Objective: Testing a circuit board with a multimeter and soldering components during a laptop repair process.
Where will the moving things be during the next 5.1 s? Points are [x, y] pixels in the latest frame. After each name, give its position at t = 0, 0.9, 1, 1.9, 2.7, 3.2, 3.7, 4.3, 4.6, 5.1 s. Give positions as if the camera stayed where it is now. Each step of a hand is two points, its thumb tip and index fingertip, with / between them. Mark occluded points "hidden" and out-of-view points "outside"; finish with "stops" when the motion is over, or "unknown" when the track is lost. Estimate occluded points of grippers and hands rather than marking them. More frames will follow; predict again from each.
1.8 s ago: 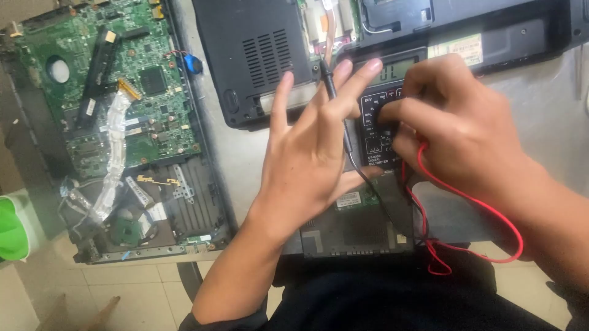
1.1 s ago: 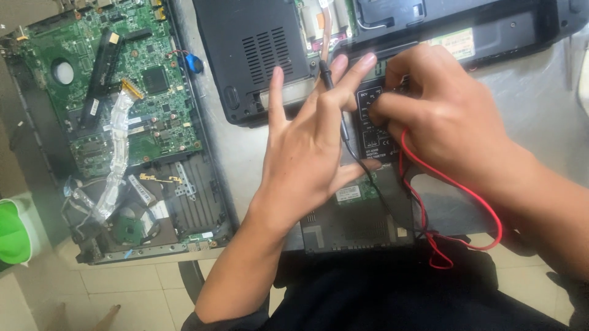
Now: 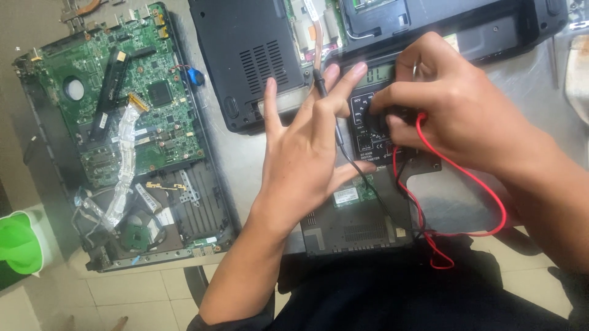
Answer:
red test probe: [421, 118] [422, 117] [423, 118] [410, 137] [473, 132] [471, 123] [476, 96] [474, 160] [453, 163] [397, 201]
black test probe: [327, 106] [327, 105] [327, 106] [329, 102] [317, 228] [309, 224] [308, 232] [314, 221] [324, 230] [326, 219]
left hand: [377, 169]/[347, 74] [375, 176]/[349, 82] [375, 175]/[348, 89] [373, 172]/[351, 78] [287, 310]/[325, 232] [324, 234]/[315, 200] [327, 239]/[321, 222] [331, 226]/[332, 210] [340, 230]/[341, 218] [347, 217]/[342, 206]
right hand: [387, 121]/[375, 108] [388, 125]/[387, 110] [390, 122]/[382, 110] [397, 121]/[380, 123] [495, 95]/[482, 83] [492, 102]/[446, 92] [505, 89]/[474, 87] [446, 133]/[475, 147] [456, 185]/[475, 201] [401, 211]/[423, 219]

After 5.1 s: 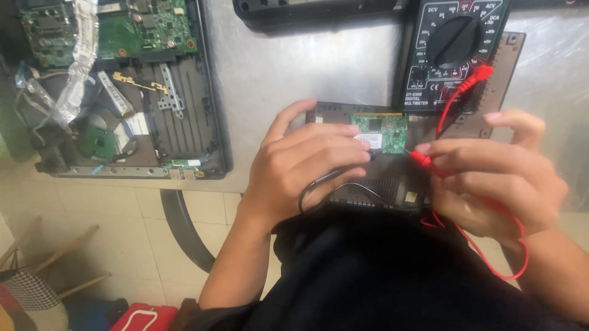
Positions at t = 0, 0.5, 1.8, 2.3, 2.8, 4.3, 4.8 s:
red test probe: [431, 163] [420, 162] [419, 161] [419, 159] [418, 161] [423, 166] [423, 168]
left hand: [368, 171]/[365, 156] [367, 168]/[364, 152] [369, 166]/[367, 153] [370, 166]/[366, 154] [375, 165]/[372, 158] [378, 171]/[378, 163] [378, 171]/[377, 164]
right hand: [433, 176]/[457, 190] [418, 175]/[453, 182] [421, 170]/[443, 181] [420, 169]/[435, 183] [418, 172]/[442, 178] [415, 174]/[432, 175] [413, 175]/[431, 174]

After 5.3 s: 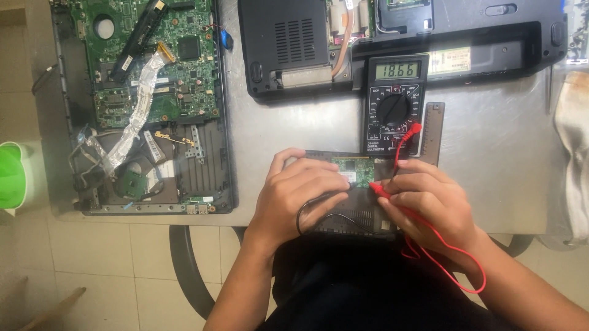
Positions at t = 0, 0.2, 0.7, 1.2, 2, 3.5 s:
black digital multimeter: [394, 105] [394, 105] [394, 105] [394, 105] [390, 108] [547, 165]
red test probe: [384, 192] [386, 193] [399, 195] [420, 181] [491, 115] outside
black test probe: [324, 196] [324, 197] [327, 203] [370, 225] [414, 114] hidden
left hand: [348, 192]/[347, 189] [348, 194]/[347, 191] [347, 197]/[345, 193] [392, 229]/[366, 223] [397, 172]/[368, 108] [476, 215]/[478, 153]
right hand: [380, 199]/[391, 198] [381, 203]/[393, 200] [403, 206]/[419, 204] [396, 212]/[393, 198] [439, 144]/[437, 145] outside

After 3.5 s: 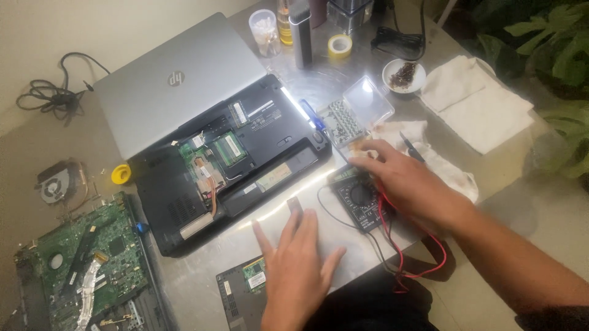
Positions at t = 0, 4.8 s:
left hand: [341, 252]/[311, 213] [290, 316]/[250, 265]

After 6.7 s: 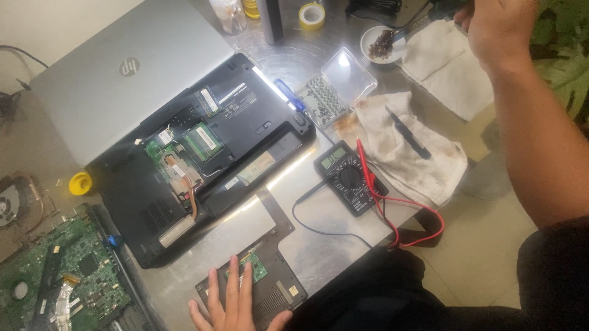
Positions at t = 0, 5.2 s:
yellow solder spool: [80, 183] [181, 312]
left hand: [294, 307]/[247, 262] [195, 290]/[205, 300]
right hand: outside/[474, 8] [463, 26]/[446, 20]

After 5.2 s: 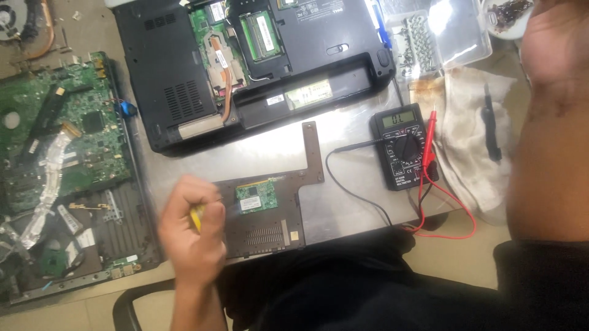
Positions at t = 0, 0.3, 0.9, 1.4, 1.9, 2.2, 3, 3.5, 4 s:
black digital multimeter: [406, 147] [406, 147] [406, 147] [406, 147] [406, 147] [406, 147] [406, 147] [431, 141] [499, 123]
green-handled soldering iron: hidden [545, 8] outside outside outside outside outside outside outside
yellow solder spool: [196, 217] [356, 149] [488, 58] [502, 13] [472, 36] [469, 35] [433, 41] [427, 45] [443, 61]
stained white cloth: [474, 138] [474, 138] [474, 138] [474, 138] [515, 126] outside outside stops
black tweezers: [491, 127] [494, 125] [502, 120] [513, 113] [524, 118] outside outside stops
green screwdriver: hidden hidden hidden hidden hidden [491, 97] [491, 97] [491, 97] [528, 58]
left hand: [216, 201]/[219, 213] [400, 142]/[381, 113] [573, 25]/[533, 19] outside outside outside [485, 3]/outside [476, 6]/[470, 4] [496, 26]/[484, 25]
right hand: outside outside [546, 28]/[554, 14] [511, 119]/[527, 71] [511, 132]/[525, 102] outside [534, 140]/[575, 77] [422, 163]/[434, 110] [483, 125]/[503, 86]

